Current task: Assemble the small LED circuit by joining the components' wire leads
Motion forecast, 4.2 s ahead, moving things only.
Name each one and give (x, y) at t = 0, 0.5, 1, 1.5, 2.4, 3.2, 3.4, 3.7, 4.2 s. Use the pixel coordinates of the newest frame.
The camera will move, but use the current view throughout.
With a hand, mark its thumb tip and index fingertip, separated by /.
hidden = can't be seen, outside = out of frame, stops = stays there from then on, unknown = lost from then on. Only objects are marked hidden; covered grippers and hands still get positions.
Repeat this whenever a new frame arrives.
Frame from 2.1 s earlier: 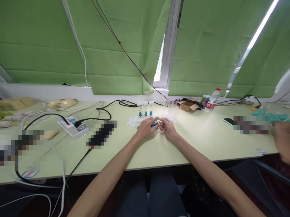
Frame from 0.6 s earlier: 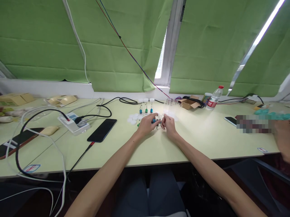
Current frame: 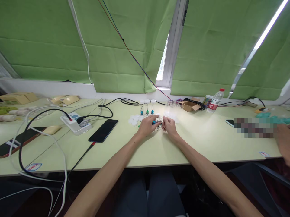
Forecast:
left hand: (160, 123)/(160, 117) (159, 123)/(159, 118) (158, 122)/(159, 117) (156, 121)/(158, 117) (158, 122)/(160, 119) (159, 123)/(161, 122) (159, 123)/(162, 121) (159, 122)/(160, 119) (157, 118)/(155, 113)
right hand: (163, 116)/(165, 124) (161, 117)/(164, 125) (160, 117)/(162, 125) (160, 116)/(161, 123) (159, 119)/(161, 125) (158, 122)/(162, 126) (158, 121)/(163, 126) (159, 118)/(163, 125) (161, 119)/(162, 122)

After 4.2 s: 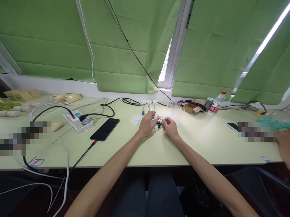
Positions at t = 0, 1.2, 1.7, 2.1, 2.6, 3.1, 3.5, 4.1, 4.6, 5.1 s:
left hand: (158, 118)/(157, 114) (157, 116)/(155, 113) (158, 117)/(155, 113) (157, 117)/(155, 113) (157, 117)/(156, 113) (157, 119)/(158, 115) (156, 119)/(159, 115) (159, 120)/(161, 115) (160, 122)/(162, 117) (161, 122)/(163, 117)
right hand: (162, 119)/(163, 123) (159, 128)/(159, 129) (163, 130)/(160, 129) (164, 129)/(161, 127) (162, 123)/(161, 125) (160, 122)/(160, 124) (159, 123)/(159, 124) (162, 120)/(162, 123) stops

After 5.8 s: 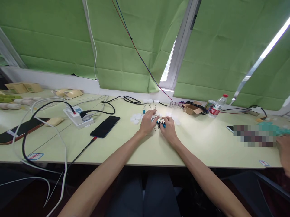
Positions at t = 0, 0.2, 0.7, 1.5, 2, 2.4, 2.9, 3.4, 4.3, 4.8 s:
left hand: (158, 117)/(158, 112) (159, 117)/(158, 112) (159, 117)/(158, 112) (159, 117)/(159, 112) (156, 114)/(156, 109) (154, 112)/(153, 107) (155, 112)/(154, 108) (156, 113)/(154, 109) (156, 114)/(155, 110) (157, 115)/(156, 110)
right hand: (162, 124)/(161, 119) (159, 127)/(157, 122) (159, 128)/(156, 122) (159, 129)/(153, 127) (159, 128)/(154, 126) (160, 126)/(158, 120) (161, 117)/(158, 116) (158, 115)/(156, 118) (159, 116)/(157, 116) (161, 113)/(157, 107)

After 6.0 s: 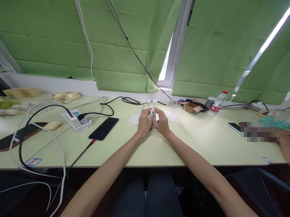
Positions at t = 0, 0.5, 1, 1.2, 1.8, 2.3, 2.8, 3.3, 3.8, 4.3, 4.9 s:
clear vial with blue component: (150, 116) (151, 116) (152, 118) (152, 118) (155, 118) stops
white vial cap: (157, 117) (159, 117) (157, 115) (156, 114) (168, 112) (168, 114) (167, 113) (167, 113) hidden hidden hidden
left hand: (153, 116)/(153, 110) (153, 116)/(156, 112) (152, 119)/(157, 113) (153, 118)/(157, 112) (159, 119)/(158, 116) (161, 120)/(157, 117) (161, 120)/(158, 118) (160, 118)/(156, 122) stops
right hand: (155, 116)/(153, 108) (156, 114)/(155, 112) (154, 115)/(153, 114) (154, 115)/(153, 113) (168, 109)/(165, 112) (168, 110)/(164, 113) (169, 110)/(164, 113) (162, 111)/(162, 114) (163, 112)/(163, 115) stops

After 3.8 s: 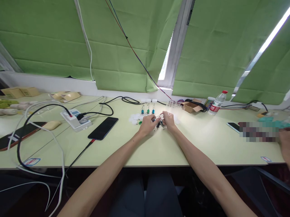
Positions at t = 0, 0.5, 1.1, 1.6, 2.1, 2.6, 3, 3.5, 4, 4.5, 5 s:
clear vial with blue component: (155, 119) (154, 119) (154, 119) (156, 118) (168, 109) (158, 107) stops
white vial cap: hidden hidden hidden hidden (170, 108) (160, 101) stops
left hand: (160, 118)/(156, 122) (159, 117)/(156, 122) (159, 117)/(156, 123) (158, 117)/(156, 117) (159, 119)/(159, 121) (164, 127)/(158, 134) (163, 128)/(158, 134) (162, 127)/(157, 132) (152, 120)/(152, 123) (152, 123)/(152, 126) (147, 115)/(149, 115)
right hand: (163, 112)/(162, 114) (161, 112)/(163, 115) (161, 113)/(162, 116) (160, 110)/(160, 113) (166, 105)/(167, 107) (158, 103)/(160, 103) (156, 105)/(158, 105) (156, 106)/(158, 104) (162, 106)/(165, 101) (159, 116)/(157, 116) (154, 124)/(152, 120)

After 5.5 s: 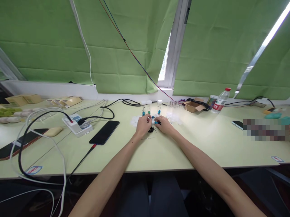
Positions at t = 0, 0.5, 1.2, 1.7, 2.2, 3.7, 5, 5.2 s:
left hand: (151, 119)/(153, 120) (153, 121)/(155, 122) (154, 122)/(156, 118) (155, 122)/(157, 121) (152, 120)/(153, 120) (153, 112)/(152, 117) stops
right hand: (156, 124)/(154, 122) (157, 125)/(158, 123) (156, 121)/(158, 121) (155, 119)/(158, 122) (157, 116)/(157, 119) (156, 128)/(156, 127) stops

